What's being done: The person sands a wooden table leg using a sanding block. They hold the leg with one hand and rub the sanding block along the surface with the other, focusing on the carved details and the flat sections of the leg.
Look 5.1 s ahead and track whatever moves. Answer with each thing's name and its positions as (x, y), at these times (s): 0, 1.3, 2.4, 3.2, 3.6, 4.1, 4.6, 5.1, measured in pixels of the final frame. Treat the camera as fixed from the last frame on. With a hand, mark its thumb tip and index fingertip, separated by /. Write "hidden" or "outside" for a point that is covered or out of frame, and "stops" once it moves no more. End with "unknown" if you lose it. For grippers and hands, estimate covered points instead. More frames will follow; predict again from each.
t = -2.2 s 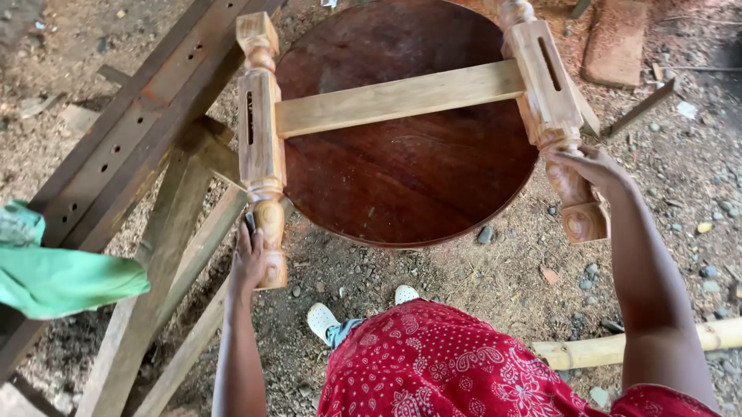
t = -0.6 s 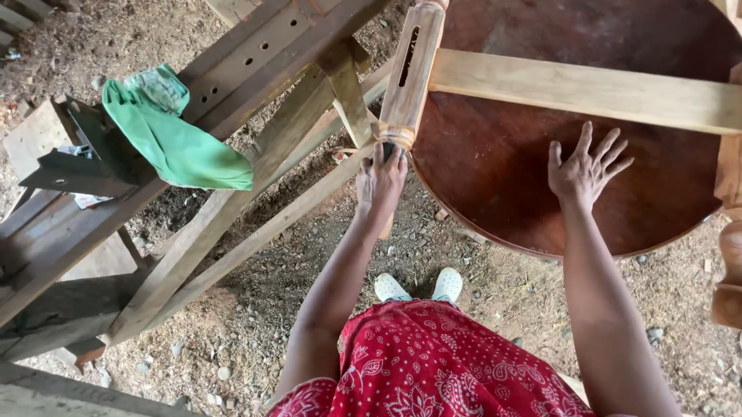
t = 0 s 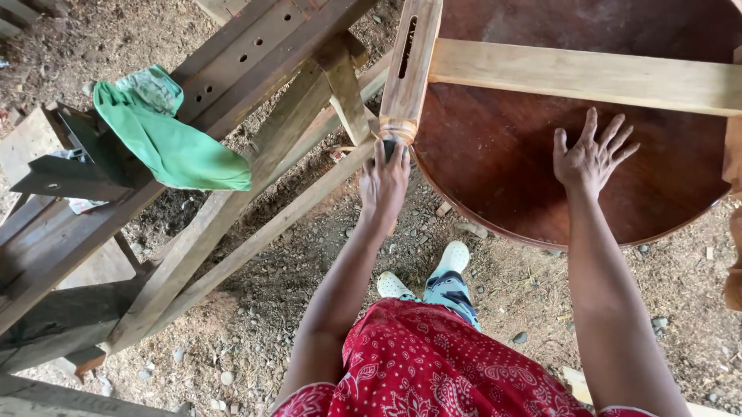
wooden table leg frame with crossbar: (583, 76) (583, 76) (583, 76) (564, 35) (565, 32) (572, 29) stops
dark sanding block: (388, 149) (385, 137) (377, 149) (367, 160) (375, 122) (377, 126) (362, 145) (362, 153)
left hand: (405, 159)/(396, 143) (388, 139)/(391, 131) (381, 149)/(384, 139) (366, 157)/(376, 150) (373, 122)/(384, 120) (371, 120)/(387, 119) (356, 148)/(369, 139) (355, 156)/(368, 148)
right hand: (558, 131)/(597, 107) (562, 118)/(605, 94) (472, 83)/(515, 79) (388, 49)/outside (394, 49)/outside (401, 46)/outside stops

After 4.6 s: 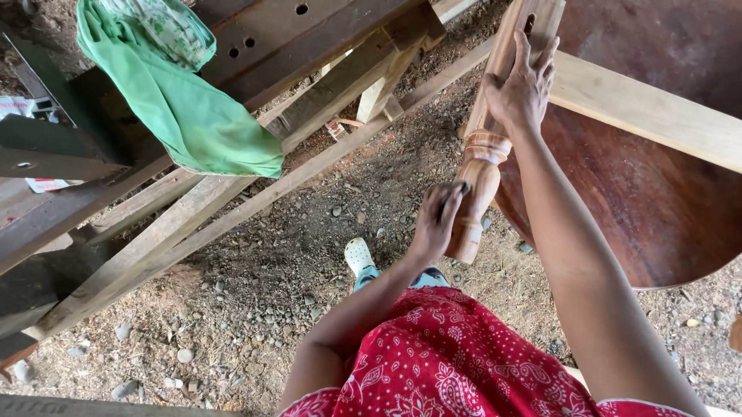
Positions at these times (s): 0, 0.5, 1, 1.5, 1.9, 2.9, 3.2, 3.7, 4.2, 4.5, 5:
wooden table leg frame with crossbar: (669, 115) (671, 115) (670, 111) (669, 116) (671, 115) (671, 141) (673, 145) (668, 153) (650, 153) (647, 142) (642, 138)
dark sanding block: (456, 193) (451, 200) (445, 208) (446, 210) (460, 173) (453, 209) (465, 192) (471, 190) (491, 204) (478, 214) (480, 208)
left hand: (454, 198)/(461, 187) (447, 204)/(455, 194) (441, 208)/(455, 208) (439, 196)/(454, 191) (457, 166)/(469, 173) (461, 221)/(466, 212) (474, 205)/(475, 192) (488, 206)/(481, 188) (495, 212)/(499, 195) (489, 224)/(483, 218) (483, 217)/(485, 195)
right hand: (487, 78)/(527, 25) (491, 78)/(527, 26) (488, 77)/(527, 22) (491, 79)/(526, 28) (492, 79)/(528, 26) (487, 89)/(529, 41) (483, 82)/(523, 46) (468, 107)/(508, 62) (460, 109)/(486, 69) (456, 101)/(483, 60) (455, 101)/(472, 65)

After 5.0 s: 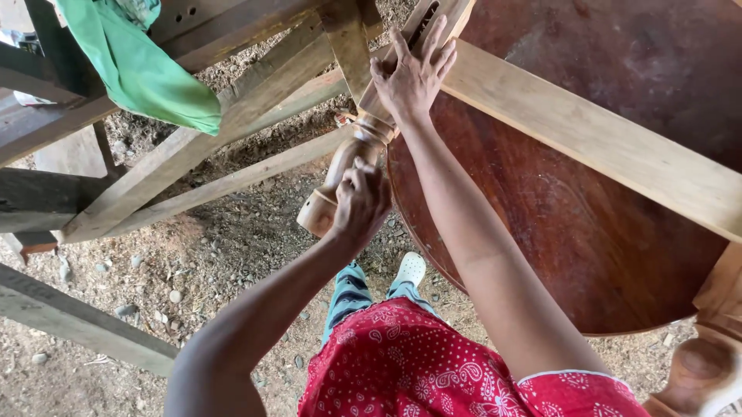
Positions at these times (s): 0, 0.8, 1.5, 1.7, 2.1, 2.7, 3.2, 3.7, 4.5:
wooden table leg frame with crossbar: (597, 137) (600, 133) (610, 127) (613, 129) (607, 132) (574, 116) (550, 91) (496, 72) (514, 74)
dark sanding block: (369, 176) (346, 181) (354, 145) (332, 183) (340, 147) (348, 134) (343, 157) (366, 137) (372, 130)
left hand: (373, 187)/(375, 163) (351, 188)/(352, 175) (370, 157)/(368, 146) (353, 194)/(350, 181) (356, 152)/(356, 153) (352, 125)/(365, 126) (341, 154)/(355, 151) (365, 123)/(374, 140) (370, 120)/(382, 132)
right hand: (373, 61)/(396, 24) (378, 59)/(400, 21) (383, 53)/(405, 14) (386, 53)/(408, 13) (386, 56)/(411, 16) (400, 48)/(417, 10) (411, 44)/(425, 4) (356, 125)/(427, 105) (381, 140)/(415, 133)

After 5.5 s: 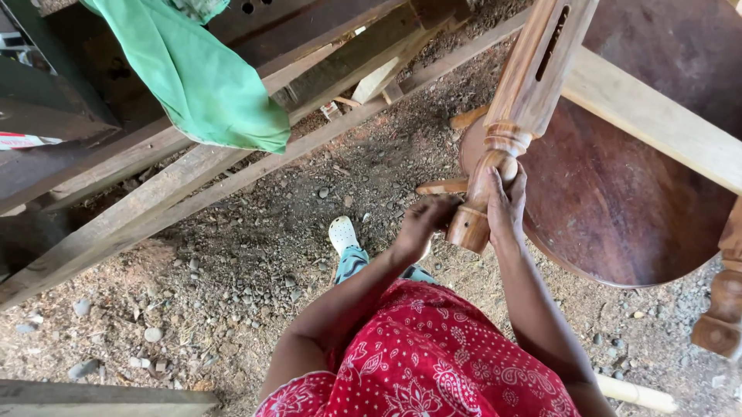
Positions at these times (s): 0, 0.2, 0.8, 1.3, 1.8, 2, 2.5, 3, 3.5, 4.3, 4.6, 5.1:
wooden table leg frame with crossbar: (667, 124) (666, 126) (665, 124) (670, 125) (666, 123) (665, 119) (680, 127) (688, 138) (684, 145) (714, 168) (720, 173) (712, 177)
dark sanding block: (444, 211) (435, 197) (457, 197) (447, 205) hidden hidden hidden hidden hidden (477, 204) (455, 245) (468, 232)
left hand: (440, 197)/(458, 203) (419, 178)/(441, 181) (457, 181)/(463, 186) (448, 193)/(460, 191) (448, 188)/(473, 189) (453, 168)/(479, 170) (442, 181)/(467, 181) (442, 196)/(455, 200) (454, 179)/(477, 180) (465, 271)/(473, 222) (468, 271)/(482, 229) (462, 271)/(475, 232)
right hand: (491, 169)/(513, 158) (492, 169)/(513, 158) (489, 170)/(506, 159) (492, 168)/(508, 159) (486, 169)/(500, 159) (485, 168)/(499, 161) (488, 168)/(499, 162) (489, 173)/(501, 164) (500, 188)/(465, 177) (493, 178)/(469, 164) (469, 219)/(443, 210) (482, 212)/(457, 201)

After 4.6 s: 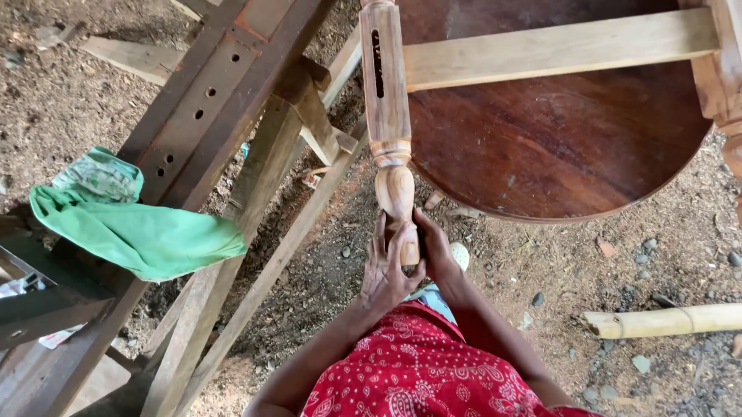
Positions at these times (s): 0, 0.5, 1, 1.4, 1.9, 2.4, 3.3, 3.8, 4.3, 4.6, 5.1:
wooden table leg frame with crossbar: (556, 50) (558, 55) (552, 51) (549, 51) (543, 46) (538, 46) (550, 49) (565, 55) (568, 59) (577, 51) (571, 60)
dark sanding block: (420, 237) (419, 223) (417, 204) (416, 195) (419, 222) (421, 235) (423, 222) (417, 202) (409, 165) (419, 219) (453, 253)
left hand: (423, 259)/(402, 222) (423, 261)/(403, 226) (425, 258)/(404, 223) (429, 260)/(403, 223) (430, 257)/(406, 220) (428, 254)/(403, 219) (427, 252)/(408, 218) (427, 248)/(402, 213) (428, 251)/(403, 214) (430, 251)/(404, 211) (366, 205)/(375, 194)
right hand: (416, 211)/(393, 215) (418, 200)/(395, 203) (413, 183)/(390, 187) (421, 171)/(411, 191) (418, 201)/(397, 207) (418, 215)/(399, 218) (421, 202)/(400, 201) (416, 180)/(396, 180) (411, 153)/(402, 155) (427, 207)/(418, 198) (445, 257)/(448, 238)

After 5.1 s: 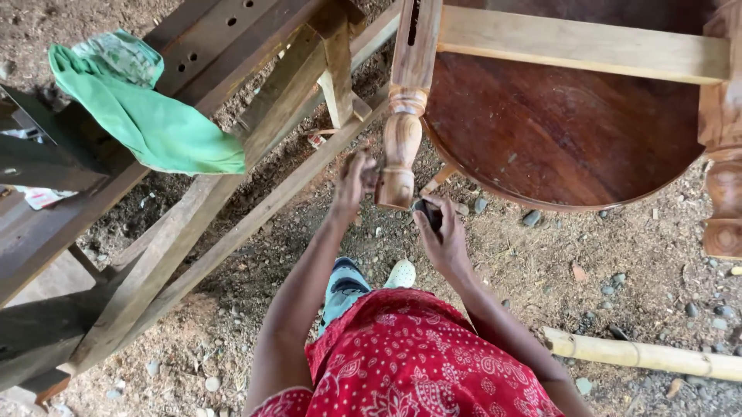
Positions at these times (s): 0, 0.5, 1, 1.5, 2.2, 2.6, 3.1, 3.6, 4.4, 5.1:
wooden table leg frame with crossbar: (582, 45) (555, 35) (496, 43) (495, 44) (488, 48) (488, 45) (490, 47) (505, 43) (540, 41) (500, 43)
dark sanding block: (428, 213) (391, 210) (381, 187) (386, 190) (388, 171) (398, 174) (401, 185) (403, 192) (390, 212) (396, 191)
left hand: (358, 150)/(370, 146) (406, 69)/(407, 44) (445, 46)/(449, 6) (444, 45)/(450, 3) (448, 47)/(455, 8) (445, 46)/(452, 9) (442, 47)/(450, 10) (441, 43)/(451, 6) stops
right hand: (419, 213)/(427, 200) (378, 209)/(401, 193) (372, 186)/(395, 178) (375, 188)/(400, 183) (374, 170)/(401, 162) (390, 173)/(408, 167) (401, 188)/(414, 183) (405, 196)/(408, 192) (394, 214)/(392, 207) (399, 196)/(407, 190)

